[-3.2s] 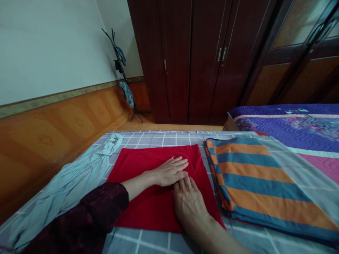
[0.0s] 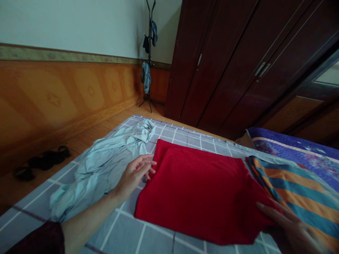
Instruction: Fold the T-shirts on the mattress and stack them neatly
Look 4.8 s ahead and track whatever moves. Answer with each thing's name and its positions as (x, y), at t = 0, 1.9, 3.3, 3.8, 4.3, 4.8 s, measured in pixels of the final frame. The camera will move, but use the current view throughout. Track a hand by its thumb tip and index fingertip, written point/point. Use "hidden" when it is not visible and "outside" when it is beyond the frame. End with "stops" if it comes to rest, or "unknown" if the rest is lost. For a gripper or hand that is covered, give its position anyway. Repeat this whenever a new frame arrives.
red T-shirt: (199, 189) (174, 180) (177, 183) (178, 182) (179, 182) (199, 210)
left hand: (152, 162)/(154, 157) (155, 186)/(159, 169) (142, 214)/(144, 206) (139, 213)/(139, 209) (137, 212)/(143, 210) (161, 251)/outside
right hand: (250, 196)/(245, 192) (190, 223)/(178, 220) (206, 227)/(202, 225) (210, 228)/(203, 230) (213, 238)/(200, 239) outside

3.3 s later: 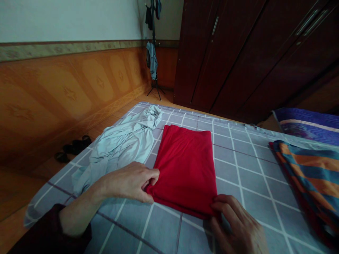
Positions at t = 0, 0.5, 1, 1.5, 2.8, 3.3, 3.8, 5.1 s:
red T-shirt: (184, 168) (186, 167) (188, 167) (225, 214) (211, 177) (203, 170) (235, 178) (235, 178)
left hand: (150, 195)/(151, 188) (147, 194)/(147, 191) (146, 192)/(151, 192) (168, 229)/(165, 234) (163, 140)/(164, 143) (164, 141)/(164, 143) (195, 170)/(189, 149) (212, 178)/(199, 148)
right hand: (216, 212)/(212, 210) (221, 214)/(213, 215) (224, 223)/(208, 223) outside (210, 216)/(210, 226) unknown

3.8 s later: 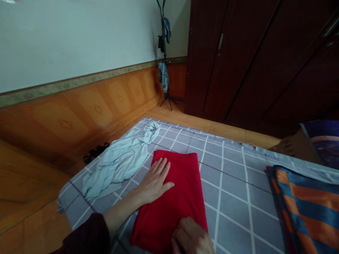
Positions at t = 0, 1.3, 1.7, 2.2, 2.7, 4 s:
left hand: (173, 187)/(173, 166) (186, 196)/(180, 166) (181, 176)/(176, 156) (182, 175)/(186, 158) (182, 174)/(184, 159) (178, 206)/(175, 175)

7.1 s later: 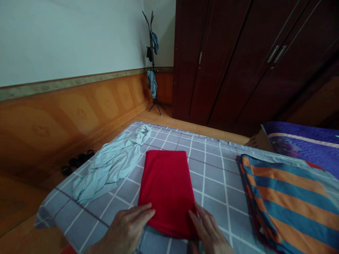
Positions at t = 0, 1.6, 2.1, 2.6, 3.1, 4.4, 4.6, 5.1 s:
red T-shirt: (166, 189) (219, 208) outside (314, 223) (325, 232) (320, 223) stops
right hand: (201, 236)/(190, 213) outside outside outside outside (290, 222)/(316, 216) stops

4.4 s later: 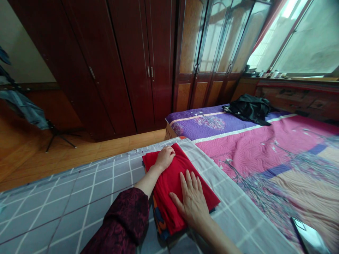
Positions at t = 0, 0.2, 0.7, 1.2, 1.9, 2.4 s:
left hand: (174, 154)/(175, 156) (167, 147)/(169, 149) (174, 154)/(176, 154) (175, 154)/(176, 156) (175, 155)/(176, 155) (162, 137)/(162, 138)

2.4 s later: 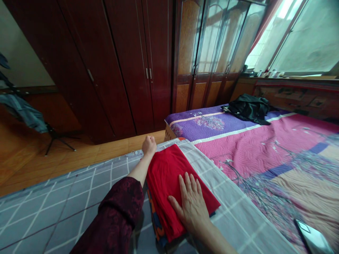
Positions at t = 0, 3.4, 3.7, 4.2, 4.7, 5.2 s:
red T-shirt: (175, 183) (128, 190) stops
left hand: (160, 139)/(161, 140) outside outside outside outside outside
right hand: (169, 196)/(179, 176) (79, 239)/(87, 233) (95, 218)/(102, 212) (85, 230)/(101, 208) outside (33, 189)/(34, 188)

